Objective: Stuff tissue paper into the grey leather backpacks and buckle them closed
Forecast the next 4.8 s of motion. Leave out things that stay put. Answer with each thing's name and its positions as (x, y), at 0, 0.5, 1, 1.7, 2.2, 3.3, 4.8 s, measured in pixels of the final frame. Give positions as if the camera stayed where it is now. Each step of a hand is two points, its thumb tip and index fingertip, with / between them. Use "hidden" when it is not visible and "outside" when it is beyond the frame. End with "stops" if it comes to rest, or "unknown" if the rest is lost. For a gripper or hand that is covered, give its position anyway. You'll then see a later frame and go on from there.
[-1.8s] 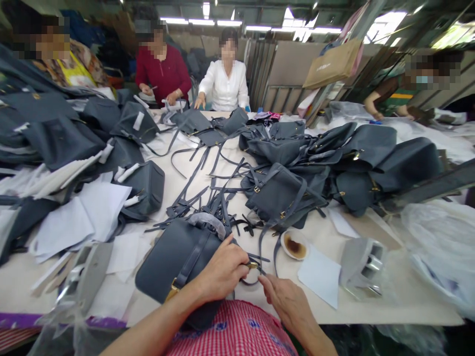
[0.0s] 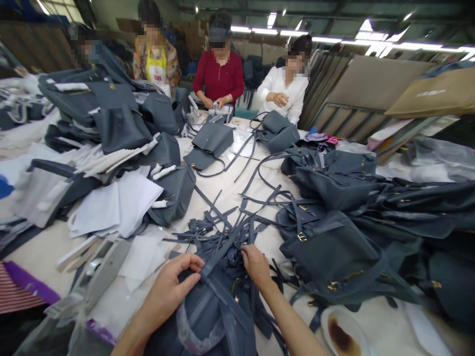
grey leather backpack: (213, 316) (217, 308) (222, 326) outside outside (209, 355) (210, 347)
grey leather strap tag with gold ring: hidden (276, 242) (268, 277) outside outside (225, 353) (215, 349)
left hand: (197, 275)/(202, 271) (206, 259)/(206, 258) (219, 268)/(228, 268) (245, 328)/(264, 327) outside/(218, 337) outside outside
right hand: (245, 253)/(241, 252) (279, 229)/(272, 234) unknown

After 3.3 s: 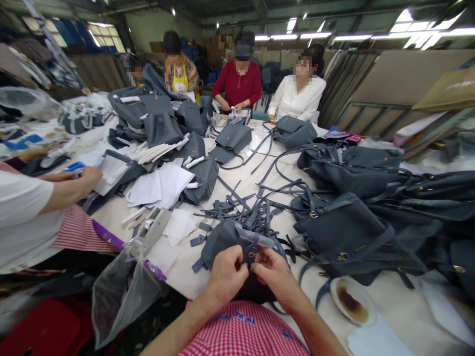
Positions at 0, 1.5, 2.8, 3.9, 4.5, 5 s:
grey leather backpack: (239, 259) (239, 258) (246, 259) (248, 260) (246, 257) (252, 254)
grey leather strap tag with gold ring: (250, 257) (243, 257) (254, 263) (256, 267) (249, 269) (243, 275)
left hand: (240, 266)/(238, 268) (247, 270)/(246, 266) (248, 252)/(254, 259) (259, 250)/(262, 256) (248, 262)/(247, 261) (264, 254)/(262, 243)
right hand: (249, 264)/(250, 251) (247, 266)/(249, 258) (255, 277)/(259, 263) (258, 280)/(261, 274) (251, 285)/(235, 276) (248, 300)/(236, 294)

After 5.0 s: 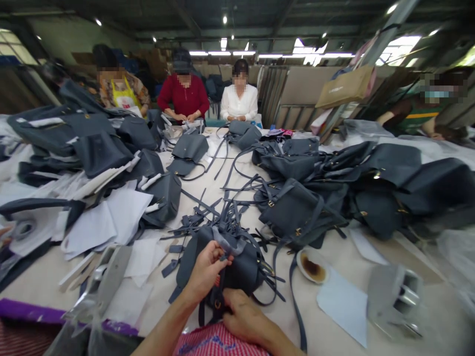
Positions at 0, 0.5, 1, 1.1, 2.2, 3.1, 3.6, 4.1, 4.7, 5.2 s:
grey leather backpack: (221, 267) (228, 262) (234, 258) (234, 259) (238, 262) (216, 265) (214, 267) (209, 267) (206, 268) (203, 271)
grey leather strap tag with gold ring: (218, 292) (219, 268) (228, 266) (227, 266) (226, 263) (209, 268) (228, 280) (217, 279) (217, 285) (210, 295)
translucent white tissue sheet: (344, 304) (344, 304) (344, 304) (349, 300) (328, 299) (238, 303) (223, 293) (228, 278) (218, 284) (213, 283)
left hand: (232, 262)/(229, 251) (226, 250)/(222, 252) (233, 262)/(226, 271) (234, 263)/(225, 276) (227, 250)/(222, 267) (224, 252)/(224, 249) (228, 252)/(227, 250) (221, 253)/(224, 253) (210, 273)/(213, 276) (209, 288)/(206, 280)
right hand: (229, 316)/(216, 315) (272, 304)/(272, 316) (325, 288)/(327, 278) (314, 279)/(317, 269) (325, 297)/(320, 290) (238, 293)/(238, 279) (237, 261)/(236, 258) (223, 266)/(233, 248) (221, 267)/(230, 249) (222, 268)/(226, 258)

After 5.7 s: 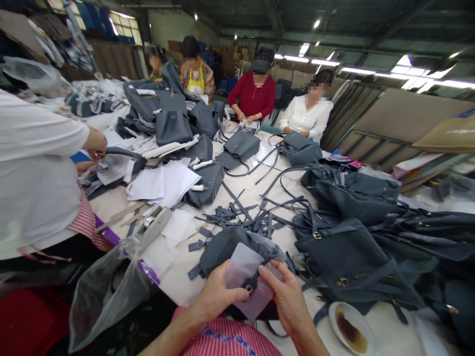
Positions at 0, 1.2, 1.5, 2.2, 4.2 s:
grey leather backpack: (237, 265) (242, 262) (244, 262) (248, 266) (251, 267)
grey leather strap tag with gold ring: (250, 285) (254, 289) (252, 286) (268, 279) hidden
translucent white tissue sheet: (249, 281) (259, 288) (257, 287) (258, 286) (261, 294)
left hand: (248, 296)/(247, 271) (255, 296)/(250, 279) (252, 289)/(242, 279) (249, 274)/(251, 276) (269, 272)/(264, 279)
right hand: (261, 267)/(262, 262) (269, 266)/(266, 265) (266, 262)/(267, 271) (267, 265)/(268, 252) (281, 326)/(276, 301)

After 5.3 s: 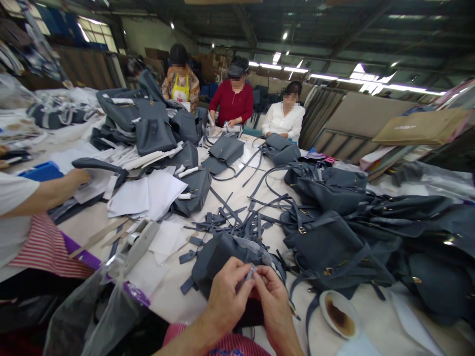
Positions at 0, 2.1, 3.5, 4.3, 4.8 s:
grey leather backpack: (234, 272) (261, 276) (236, 273) stops
translucent white tissue sheet: (250, 277) (260, 278) (252, 272) (245, 277) (246, 280)
left hand: (251, 276)/(260, 280) (268, 266)/(260, 267) (254, 271)/(257, 277) (245, 267)/(241, 270) (249, 272)/(239, 272)
right hand: (253, 271)/(253, 275) outside (257, 271)/(262, 285) (247, 267)/(248, 268) (252, 272)/(251, 259)

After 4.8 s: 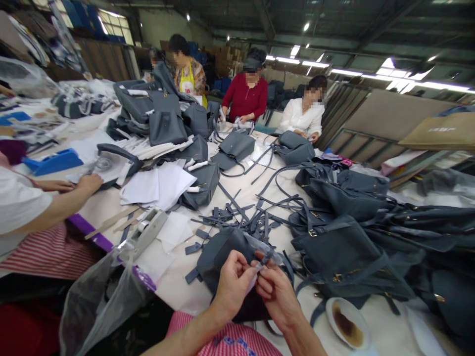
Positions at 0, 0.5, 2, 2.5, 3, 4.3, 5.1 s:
grey leather backpack: (239, 269) (241, 271) (256, 269) (259, 263) (272, 272) (247, 268) (245, 267)
translucent white tissue sheet: (252, 276) (249, 284) (247, 275) (250, 271) (268, 269) (253, 278) (255, 270)
left hand: (256, 268)/(245, 268) (254, 269)/(251, 270) (260, 263)/(253, 267) (260, 260)/(253, 258) (280, 260)/(268, 261) (262, 261)/(261, 262) (258, 261)/(249, 260)
right hand: (260, 268)/(259, 255) (261, 263)/(259, 260) (371, 336)/(356, 332) outside outside (265, 260)/(263, 270) (264, 266)/(260, 254)

